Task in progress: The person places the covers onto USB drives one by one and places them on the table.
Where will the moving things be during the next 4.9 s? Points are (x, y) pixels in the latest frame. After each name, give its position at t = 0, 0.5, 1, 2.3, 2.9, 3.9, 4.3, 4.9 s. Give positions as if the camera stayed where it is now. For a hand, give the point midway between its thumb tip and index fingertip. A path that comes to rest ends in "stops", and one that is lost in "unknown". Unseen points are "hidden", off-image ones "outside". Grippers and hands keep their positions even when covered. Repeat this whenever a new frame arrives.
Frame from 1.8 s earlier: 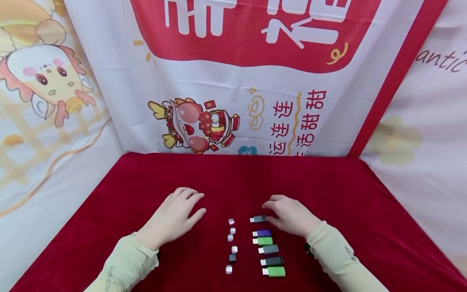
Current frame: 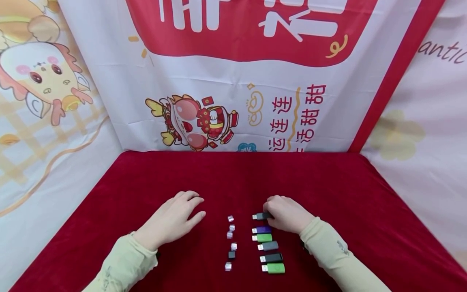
gray USB drive: (260, 217) (261, 216) (263, 211) (263, 201) stops
left hand: (201, 207) (200, 210) (207, 213) (226, 218) (226, 218) (227, 219) (225, 218) (224, 216)
right hand: (263, 220) (266, 219) (267, 215) (265, 206) stops

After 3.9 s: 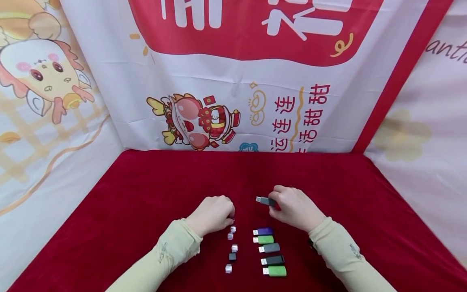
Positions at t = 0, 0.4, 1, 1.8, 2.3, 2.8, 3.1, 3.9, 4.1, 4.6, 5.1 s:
gray USB drive: (265, 201) (265, 202) (265, 202) (257, 209) (255, 211) stops
clear USB cap: hidden hidden (231, 213) (240, 210) (242, 212) (242, 213) (242, 213) (244, 214) (244, 213) stops
left hand: (227, 220) (225, 219) (224, 217) (235, 214) (238, 215) stops
right hand: (267, 207) (267, 207) (268, 207) (258, 213) stops

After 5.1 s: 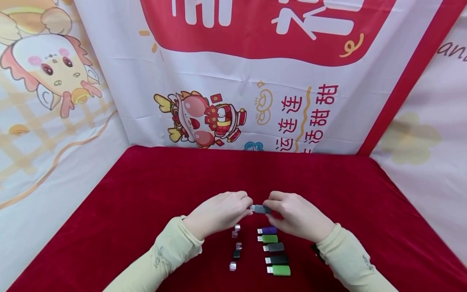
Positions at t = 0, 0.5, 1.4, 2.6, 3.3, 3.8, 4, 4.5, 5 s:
clear USB cap: (252, 208) (251, 206) (252, 205) (257, 209) (261, 215) stops
left hand: (245, 211) (244, 209) (244, 207) (239, 212) (237, 213) stops
right hand: (262, 215) (260, 213) (259, 209) (266, 213) (268, 217) (267, 217) (267, 217) (267, 216) (267, 226)

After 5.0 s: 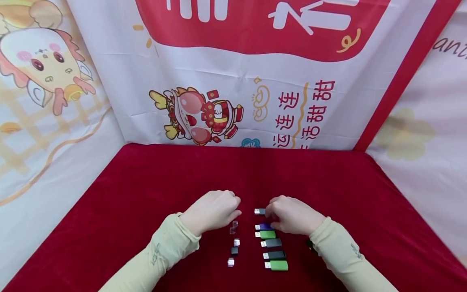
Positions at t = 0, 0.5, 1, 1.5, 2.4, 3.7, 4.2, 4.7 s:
purple USB drive: (264, 227) (264, 227) (264, 227) (264, 226) (264, 226) (264, 212) stops
left hand: (232, 212) (231, 212) (231, 213) (231, 214) (232, 215) (229, 216) (229, 221) (228, 223)

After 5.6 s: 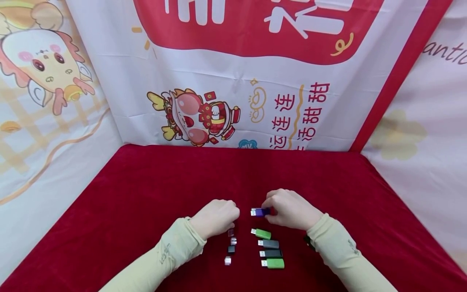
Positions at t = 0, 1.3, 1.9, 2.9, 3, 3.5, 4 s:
purple USB drive: (260, 212) (256, 209) (256, 209) (256, 211) (256, 211) (255, 204) (255, 204)
clear USB cap: (232, 225) (242, 209) (245, 209) (248, 211) (248, 211) (246, 203) (247, 204)
left hand: (228, 223) (236, 210) (238, 211) (239, 211) (239, 211) (239, 204) (239, 206)

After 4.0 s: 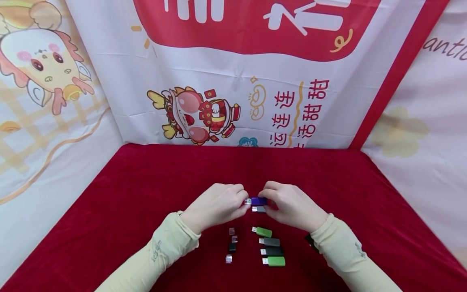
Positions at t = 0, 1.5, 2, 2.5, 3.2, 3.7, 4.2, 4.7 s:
purple USB drive: (256, 201) (256, 200) (256, 200) (256, 201) (255, 202) (256, 204) (257, 208) (262, 215)
clear USB cap: (248, 201) (248, 202) (248, 202) (249, 203) (249, 202) (248, 205) (248, 208) (255, 215)
right hand: (257, 205) (257, 202) (257, 201) (257, 202) (257, 202) (257, 206) (255, 212) (262, 219)

